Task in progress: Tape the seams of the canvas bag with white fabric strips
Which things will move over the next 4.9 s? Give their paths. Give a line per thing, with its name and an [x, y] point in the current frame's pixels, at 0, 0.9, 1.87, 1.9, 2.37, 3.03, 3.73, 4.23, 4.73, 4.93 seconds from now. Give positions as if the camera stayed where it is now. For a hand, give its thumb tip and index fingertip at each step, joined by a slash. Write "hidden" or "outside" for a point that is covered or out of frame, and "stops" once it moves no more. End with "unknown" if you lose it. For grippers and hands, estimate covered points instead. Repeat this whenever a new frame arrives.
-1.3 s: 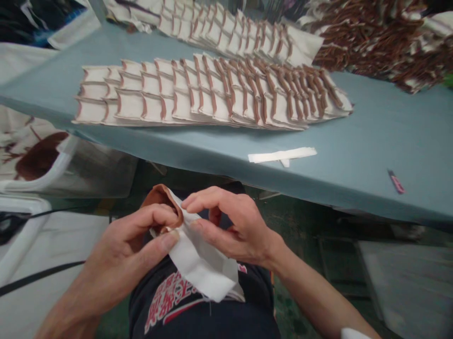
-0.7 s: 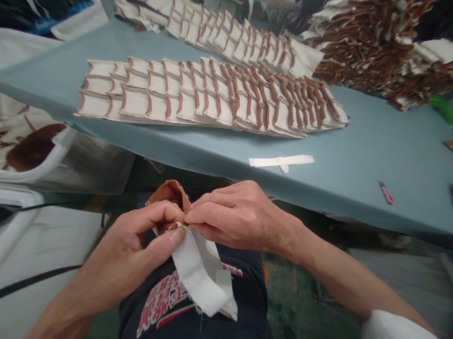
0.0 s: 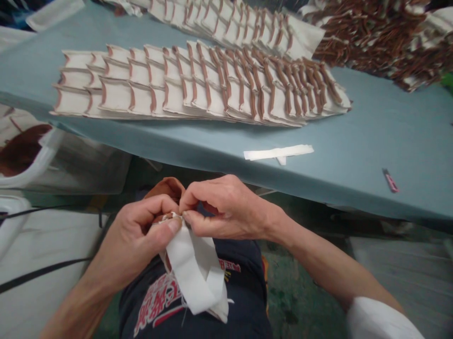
white canvas bag with brown lining: [190, 250] [178, 254] [181, 258] [181, 259] [184, 258] [186, 257] [190, 262] [190, 265] [191, 257] [194, 255]
left hand: [181, 219]/[168, 237] [172, 238]/[182, 234] [169, 241]/[182, 237] [169, 241]/[183, 237] [167, 237]/[180, 243] [172, 239]/[172, 253] [174, 233]/[182, 253] [186, 240]/[162, 274] [185, 250]/[184, 274] [181, 243]/[178, 262]
right hand: [190, 214]/[188, 222] [178, 241]/[166, 216] [157, 269]/[183, 249] [158, 269]/[183, 249] [166, 255]/[181, 246] [172, 247]/[192, 240] [196, 249]/[196, 249] [197, 257]/[195, 249] [202, 257]/[188, 241] [196, 252]/[187, 236]

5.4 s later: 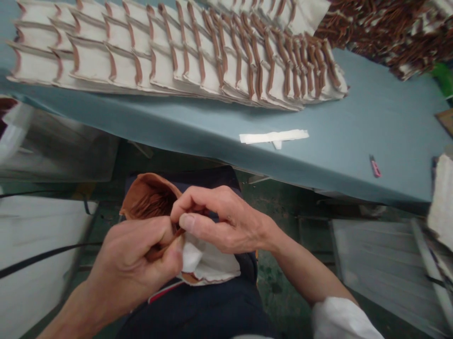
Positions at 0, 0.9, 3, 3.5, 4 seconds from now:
white canvas bag with brown lining: [188, 247] [147, 227] [210, 226] [225, 238] [227, 234]
right hand: [176, 226]/[177, 227] [159, 234]/[163, 206] [204, 186]/[219, 211] [205, 226]/[228, 226] [195, 214]/[228, 219]

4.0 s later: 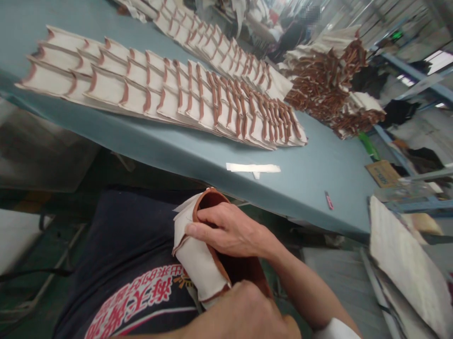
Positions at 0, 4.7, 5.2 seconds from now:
white canvas bag with brown lining: [53, 81] outside [88, 174]
left hand: [268, 320]/[262, 336] outside [42, 135]/[38, 183]

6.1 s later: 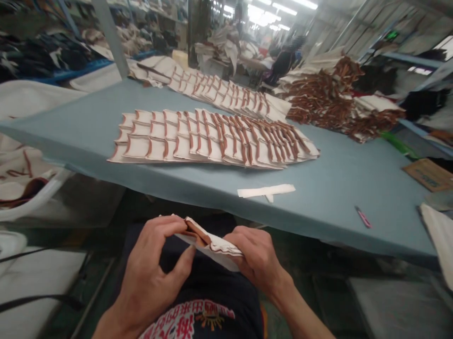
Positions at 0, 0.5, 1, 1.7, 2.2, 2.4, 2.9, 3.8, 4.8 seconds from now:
white canvas bag with brown lining: [211, 247] [188, 263] [190, 270] [202, 265] [202, 266] [200, 269] [191, 264] [194, 281] [195, 292]
left hand: [185, 239]/[188, 232] [190, 262]/[193, 274] [193, 268]/[195, 289] [200, 258]/[200, 278] [201, 253]/[203, 269] [201, 255]/[199, 276] [198, 263]/[203, 276] [189, 276]/[189, 301] [190, 274]/[182, 302]
right hand: [227, 249]/[222, 249] [195, 274]/[199, 267] [179, 287]/[201, 267] [203, 259]/[202, 262] [208, 254]/[208, 261] [204, 259]/[207, 263] [204, 257]/[204, 269] [191, 279]/[187, 278] [197, 263]/[205, 272]

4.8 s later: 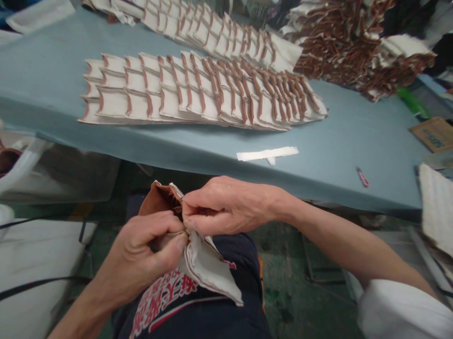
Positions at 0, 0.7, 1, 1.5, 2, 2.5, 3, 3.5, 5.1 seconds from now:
white canvas bag with brown lining: [193, 247] [171, 227] [164, 224] [169, 216] [171, 220] [179, 227] [188, 222] [182, 226] [183, 216]
left hand: [185, 231]/[180, 257] [162, 216]/[160, 237] [159, 203]/[162, 207] [161, 207]/[162, 230] [168, 206]/[175, 221] [186, 224]/[179, 242] [197, 211]/[198, 229] [183, 211]/[191, 225] [180, 207]/[182, 228]
right hand: [192, 221]/[202, 228] [161, 239]/[180, 222] [171, 230]/[178, 231] [167, 227]/[183, 225] [184, 225]/[186, 221] [193, 230]/[195, 239] [204, 233]/[203, 230] [193, 226]/[198, 229] [190, 219]/[203, 229]

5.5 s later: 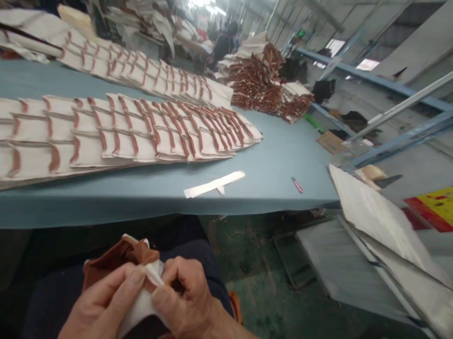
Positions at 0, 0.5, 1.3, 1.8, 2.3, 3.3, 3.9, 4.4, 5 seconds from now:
white canvas bag with brown lining: [140, 281] [165, 265] [162, 235] [171, 230] [174, 233] [182, 235] [186, 231] stops
white fabric strip: [215, 185] [215, 185] [215, 185] [217, 182] [218, 182] [216, 182] [222, 182] [227, 177] [230, 180]
right hand: [139, 307]/[168, 296] [180, 239]/[185, 241] [186, 200]/[190, 197] [198, 191]/[195, 196] [205, 185]/[201, 190] [237, 171]/[234, 177] [240, 170]/[239, 174] [250, 160]/[247, 164] [270, 156]/[269, 158]

